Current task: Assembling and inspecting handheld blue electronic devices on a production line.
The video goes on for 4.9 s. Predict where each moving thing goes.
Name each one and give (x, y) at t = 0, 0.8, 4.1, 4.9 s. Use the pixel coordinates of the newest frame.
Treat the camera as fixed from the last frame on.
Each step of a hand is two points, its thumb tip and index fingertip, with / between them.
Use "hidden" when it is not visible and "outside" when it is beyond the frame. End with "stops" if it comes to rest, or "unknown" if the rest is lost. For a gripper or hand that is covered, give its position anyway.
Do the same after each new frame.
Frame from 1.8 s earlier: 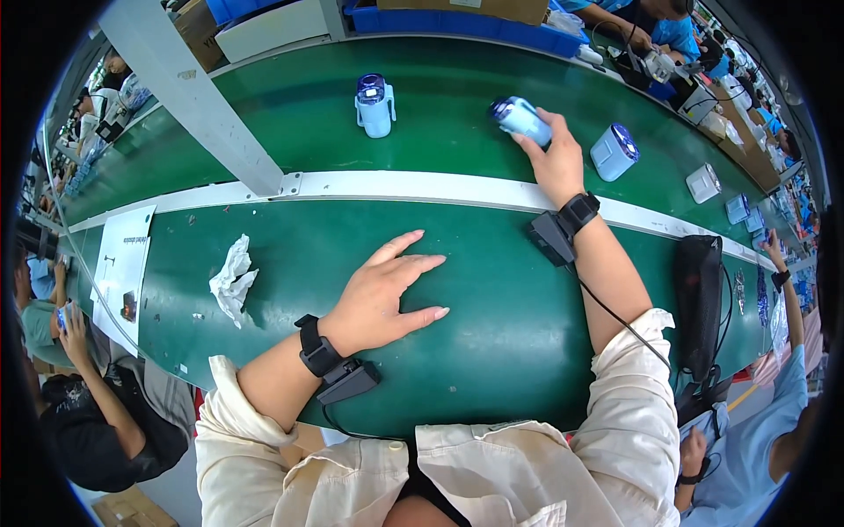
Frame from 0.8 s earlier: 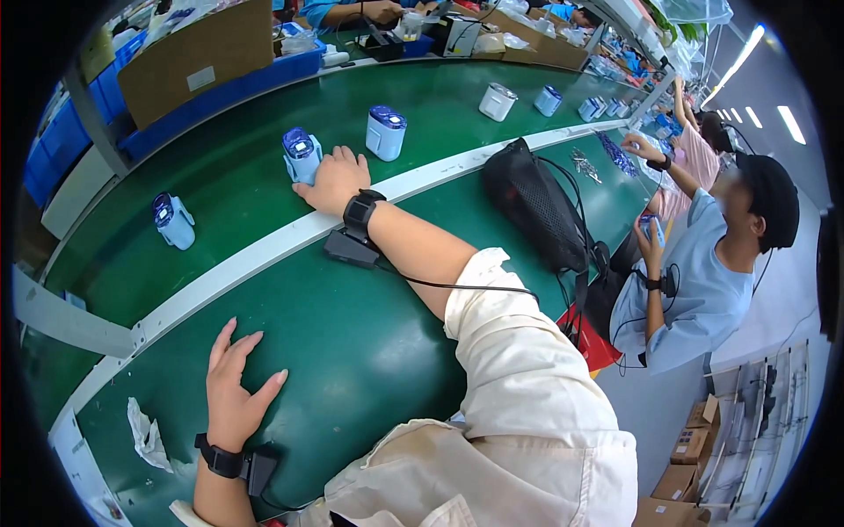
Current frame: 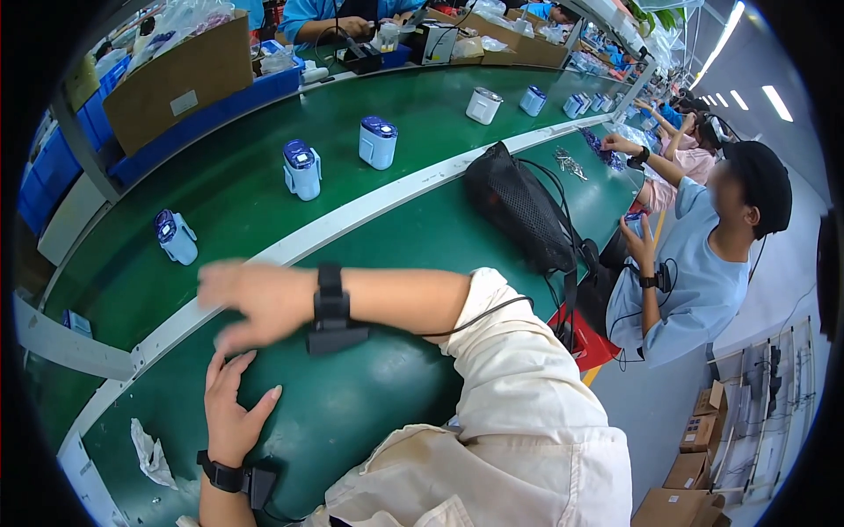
left hand: (271, 395)/(250, 358) (269, 398)/(248, 358) (245, 393)/(227, 356) (262, 395)/(242, 355)
right hand: (233, 349)/(204, 309) (248, 383)/(212, 361) unknown

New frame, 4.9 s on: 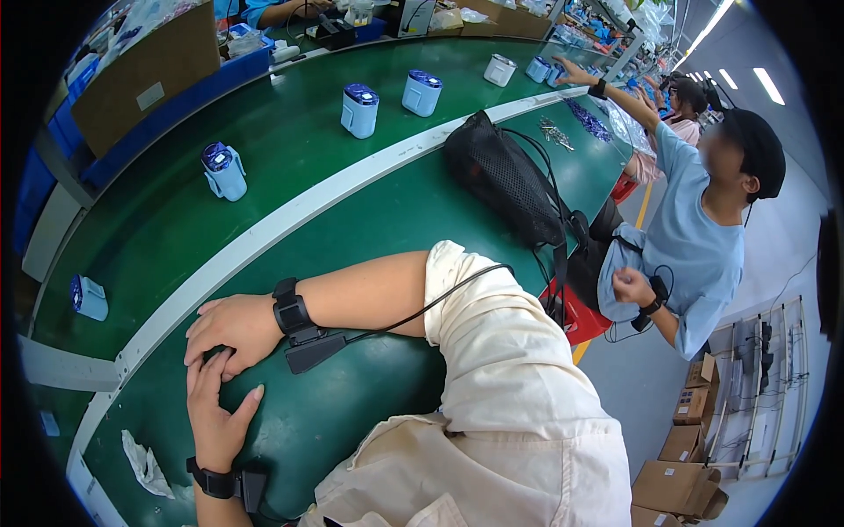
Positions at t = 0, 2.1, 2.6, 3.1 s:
left hand: (251, 396)/(227, 355) (260, 394)/(231, 350) (282, 379)/(249, 349) (287, 379)/(252, 340)
right hand: (230, 380)/(192, 364) (234, 378)/(196, 362) (257, 353)/(207, 350) unknown

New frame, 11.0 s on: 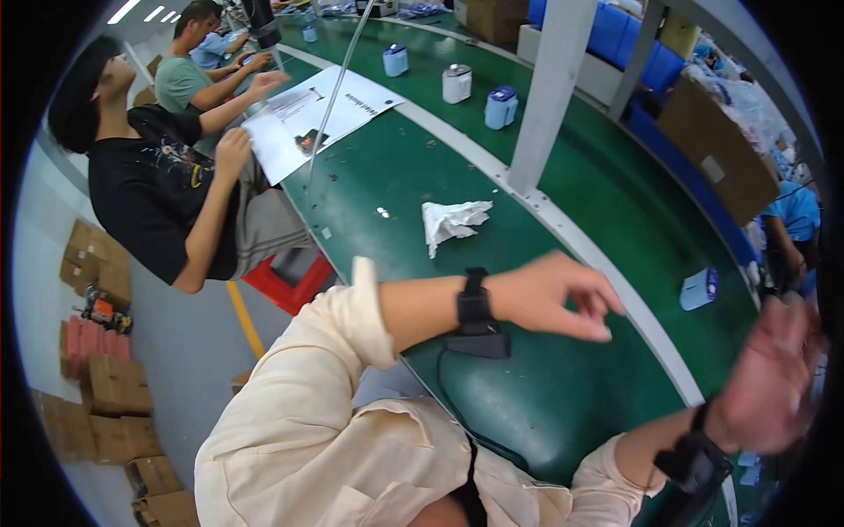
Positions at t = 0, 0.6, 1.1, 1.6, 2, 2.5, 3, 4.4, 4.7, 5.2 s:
white handheld device with silver top: (456, 84) (456, 84) (448, 79) (583, 217) (614, 326) (590, 364) (576, 378) (582, 363) (586, 354) (588, 348)
left hand: (590, 327)/(608, 303) (485, 92)/(439, 73) (467, 88)/(435, 80) (580, 243)/(556, 178) (593, 364)/(608, 295) (550, 381)/(598, 343) (568, 368)/(594, 374) (559, 345)/(594, 354) (563, 343)/(593, 343) (534, 375)/(594, 321)

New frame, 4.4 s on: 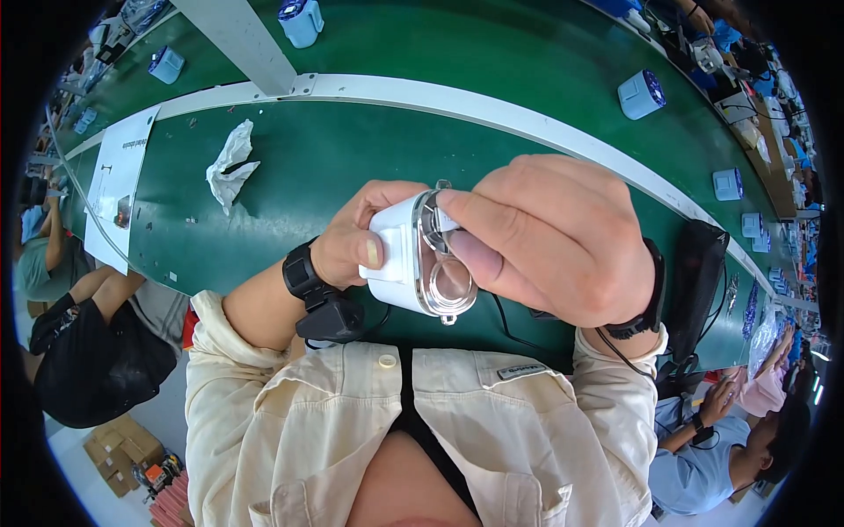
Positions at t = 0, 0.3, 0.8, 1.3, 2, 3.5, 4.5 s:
white handheld device with silver top: (419, 253) (417, 239) (414, 230) (436, 211) (348, 244) (538, 54) (556, 86)
left hand: (365, 256)/(454, 213) (371, 248)/(448, 198) (373, 299)/(427, 175) (447, 259)/(455, 162) (341, 297)/(285, 231) unknown
right hand: (469, 239)/(464, 198) (469, 249)/(458, 193) (464, 203)/(429, 119) (440, 208)/(395, 178) (362, 194)/(329, 190) (516, 63)/(538, 48) (532, 113)/(573, 94)

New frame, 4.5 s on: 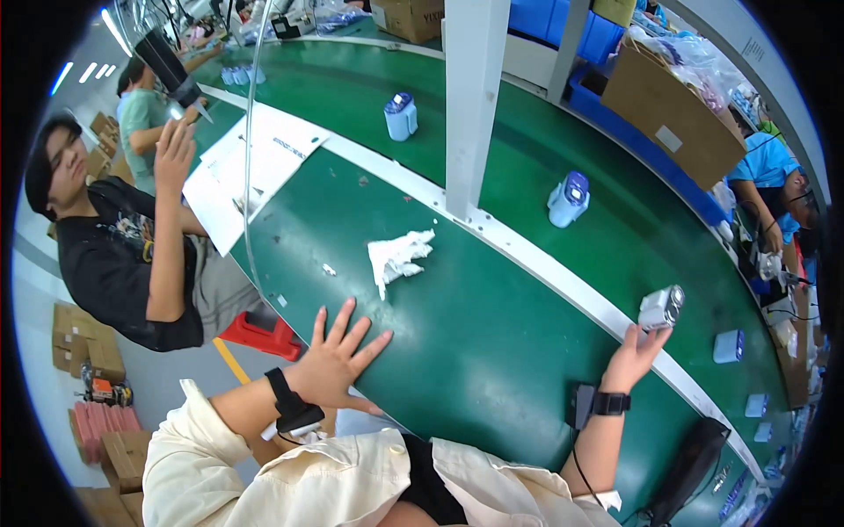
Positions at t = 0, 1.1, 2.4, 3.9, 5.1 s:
white handheld device with silver top: (661, 308) (680, 323) stops
light blue handheld device with purple top: (401, 116) (401, 116) (424, 128) outside outside
right hand: (635, 325)/(669, 317) (628, 334)/(666, 337) (413, 143)/(442, 116) (458, 489)/(440, 460) outside

